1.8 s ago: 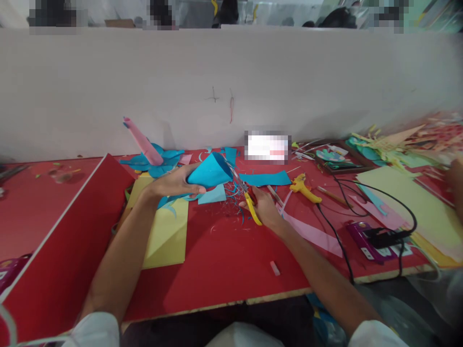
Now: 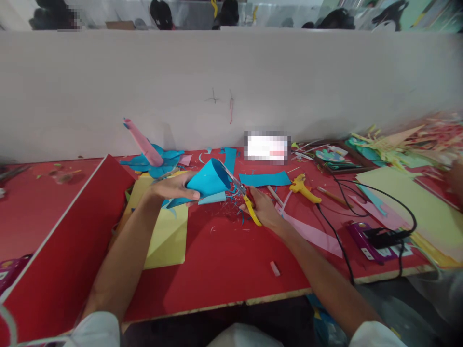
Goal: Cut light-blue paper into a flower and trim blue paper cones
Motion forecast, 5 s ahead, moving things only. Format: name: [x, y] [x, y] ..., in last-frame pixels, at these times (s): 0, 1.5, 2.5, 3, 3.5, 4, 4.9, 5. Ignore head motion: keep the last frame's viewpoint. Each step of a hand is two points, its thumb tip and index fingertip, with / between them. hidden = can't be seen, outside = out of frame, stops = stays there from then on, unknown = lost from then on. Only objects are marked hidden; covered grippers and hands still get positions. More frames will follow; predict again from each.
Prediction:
blue paper cone: [211, 178] [226, 189] [211, 181] [209, 180] [208, 178] stops
yellow-handled scissors: [246, 199] [256, 194] [247, 197] stops
left hand: [199, 197]/[200, 193] [221, 205]/[223, 190] [195, 194]/[193, 176] [195, 194]/[190, 176] [195, 192]/[187, 173] [195, 192]/[187, 174] [199, 189]/[188, 173] [199, 189]/[188, 173]

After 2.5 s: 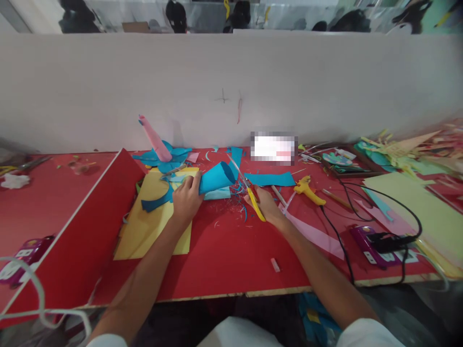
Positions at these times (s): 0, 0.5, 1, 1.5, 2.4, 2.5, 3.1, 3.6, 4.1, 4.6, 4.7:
left hand: [201, 189]/[200, 172] [201, 189]/[197, 171] [201, 187]/[194, 169] [201, 187]/[195, 170] [205, 184]/[195, 168] [205, 185]/[196, 169] [205, 186]/[196, 169] [205, 187]/[197, 170] [208, 192]/[205, 174] [211, 193]/[205, 175] [212, 193]/[205, 175]

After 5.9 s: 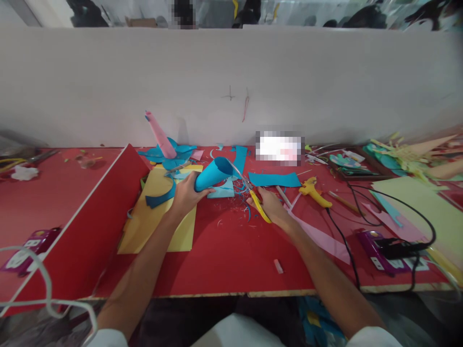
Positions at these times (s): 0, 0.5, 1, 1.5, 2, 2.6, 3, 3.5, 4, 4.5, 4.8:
left hand: [213, 187]/[201, 178] [212, 186]/[200, 176] [212, 183]/[199, 167] [208, 183]/[201, 167] [213, 183]/[203, 169] [212, 184]/[205, 169] [212, 186]/[203, 169] [214, 188]/[205, 170] [213, 185]/[206, 169] [212, 184]/[204, 165] [210, 184]/[203, 164]

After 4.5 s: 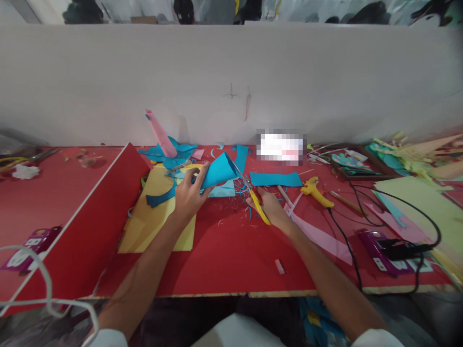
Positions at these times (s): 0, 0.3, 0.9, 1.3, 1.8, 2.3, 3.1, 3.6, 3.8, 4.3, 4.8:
left hand: [213, 184]/[205, 164] [211, 183]/[204, 163] [209, 181]/[200, 172] [203, 180]/[197, 169] [204, 178]/[193, 162] [202, 178]/[193, 161] [203, 179]/[194, 162] [204, 178]/[195, 162] [205, 179]/[196, 162] [206, 179]/[196, 162] [210, 179]/[197, 164]

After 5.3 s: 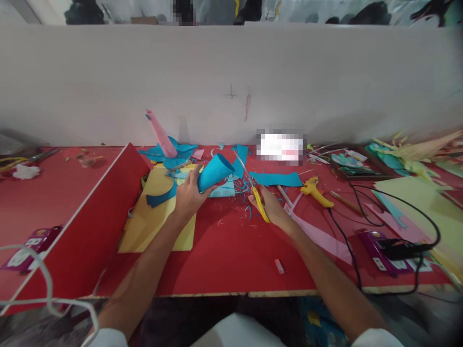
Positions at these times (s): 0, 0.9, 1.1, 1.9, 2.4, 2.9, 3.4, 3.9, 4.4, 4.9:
left hand: [216, 184]/[200, 165] [212, 187]/[203, 168] [214, 187]/[204, 169] [219, 194]/[212, 177] [219, 197]/[211, 182] [219, 194]/[206, 182] [218, 193]/[207, 181] [216, 189]/[205, 180] stops

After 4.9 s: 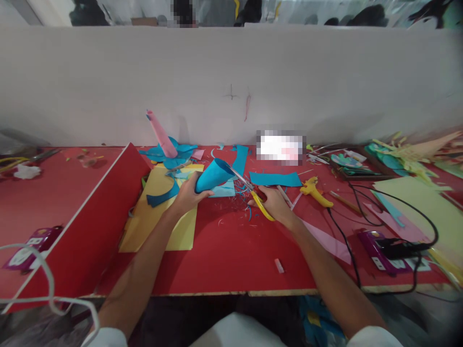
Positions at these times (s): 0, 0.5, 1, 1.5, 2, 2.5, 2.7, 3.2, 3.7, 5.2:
left hand: [215, 191]/[203, 181] [214, 191]/[204, 182] [214, 191]/[203, 182] [213, 188]/[204, 173] [211, 186]/[202, 167] [210, 186]/[202, 168] [210, 186]/[202, 168] [211, 186]/[202, 168] [212, 186]/[203, 168] [213, 190]/[204, 170]

